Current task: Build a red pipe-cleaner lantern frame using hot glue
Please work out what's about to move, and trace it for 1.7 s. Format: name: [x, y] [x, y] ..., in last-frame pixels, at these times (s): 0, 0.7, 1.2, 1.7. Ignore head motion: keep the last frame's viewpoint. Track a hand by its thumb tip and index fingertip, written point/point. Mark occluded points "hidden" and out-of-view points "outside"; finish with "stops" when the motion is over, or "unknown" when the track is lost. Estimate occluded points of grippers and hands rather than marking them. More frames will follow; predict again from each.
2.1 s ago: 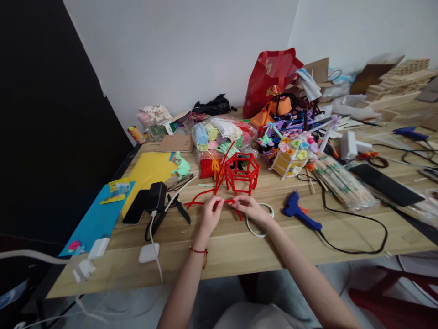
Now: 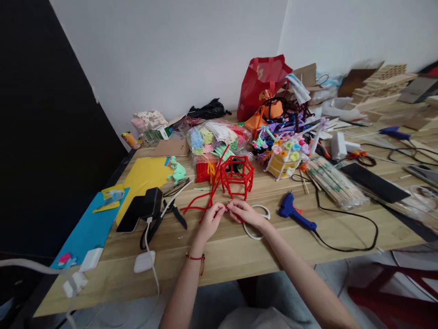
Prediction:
red pipe-cleaner lantern frame: [237, 176] [220, 182] [214, 185] [216, 185]
short red pipe-cleaner piece: [227, 207] [207, 202] stops
left hand: [225, 210]/[226, 213] [206, 200]/[207, 198] stops
right hand: [228, 207]/[232, 216] [232, 204]/[240, 181] [228, 211]/[230, 191] [228, 211]/[229, 192]

